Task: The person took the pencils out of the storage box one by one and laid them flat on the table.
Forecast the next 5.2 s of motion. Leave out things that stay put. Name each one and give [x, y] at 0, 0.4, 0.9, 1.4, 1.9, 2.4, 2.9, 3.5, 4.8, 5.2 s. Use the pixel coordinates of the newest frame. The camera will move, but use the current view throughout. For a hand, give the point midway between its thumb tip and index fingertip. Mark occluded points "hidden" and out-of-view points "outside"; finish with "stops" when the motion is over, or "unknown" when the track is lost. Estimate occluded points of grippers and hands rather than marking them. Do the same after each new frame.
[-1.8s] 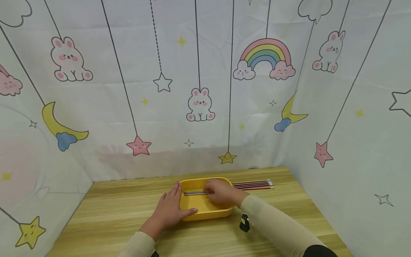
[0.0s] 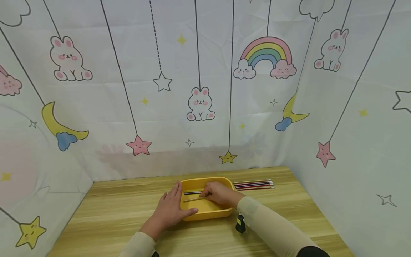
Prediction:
yellow striped pencil: [204, 198] [204, 199] [205, 199] [205, 197] [205, 193] [209, 189] [217, 187] [229, 184] [251, 184] [254, 184]
right hand: [199, 196] [199, 196] [200, 197] [200, 196] [202, 193] [207, 189] [214, 187] [225, 183] [246, 183] [250, 183]

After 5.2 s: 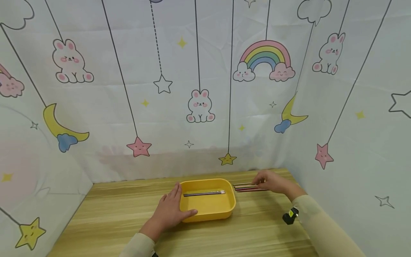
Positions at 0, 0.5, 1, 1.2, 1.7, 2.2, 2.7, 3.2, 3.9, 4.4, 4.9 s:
right hand: [250, 185] [251, 186] [252, 187] [251, 188] [251, 190] [251, 190] [250, 190] [251, 190] [250, 187] [238, 181] [219, 184]

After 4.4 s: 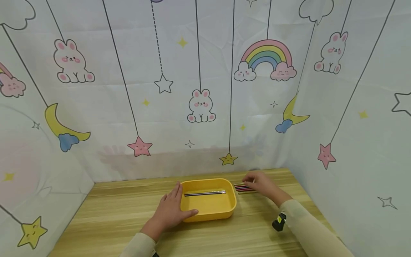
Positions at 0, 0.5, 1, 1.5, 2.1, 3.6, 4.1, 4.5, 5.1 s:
right hand: [239, 181] [220, 184] [208, 189] [205, 193] [203, 194] [200, 197] [201, 198] [201, 197] [208, 191]

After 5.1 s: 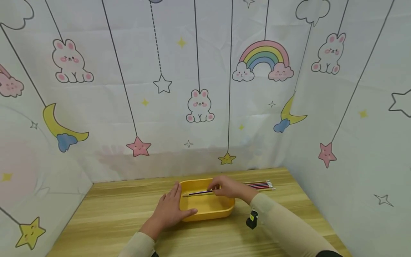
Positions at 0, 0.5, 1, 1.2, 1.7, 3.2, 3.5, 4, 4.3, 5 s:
blue striped pencil: [209, 191] [217, 187] [228, 183] [231, 184] [240, 184] [255, 189] [256, 191] stops
right hand: [206, 190] [215, 186] [225, 183] [228, 183] [237, 182] [251, 187] [251, 189] stops

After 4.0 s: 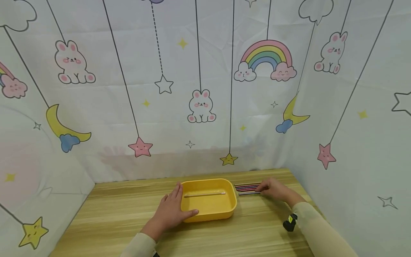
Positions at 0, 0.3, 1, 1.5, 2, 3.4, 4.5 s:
right hand: [253, 192] [253, 192] [253, 192] [253, 191] [254, 191] [232, 182] [203, 192]

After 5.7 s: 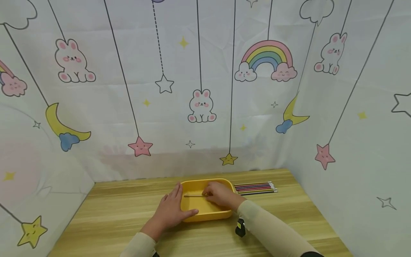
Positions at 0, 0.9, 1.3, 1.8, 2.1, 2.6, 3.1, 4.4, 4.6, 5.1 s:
yellow striped pencil: [205, 196] [205, 199] [204, 199] [205, 197] [207, 195] [214, 191] [225, 188] [247, 186] [250, 185] [256, 187]
right hand: [201, 196] [201, 197] [202, 197] [201, 196] [204, 194] [212, 191] [223, 187] [244, 184] [247, 184] [253, 185]

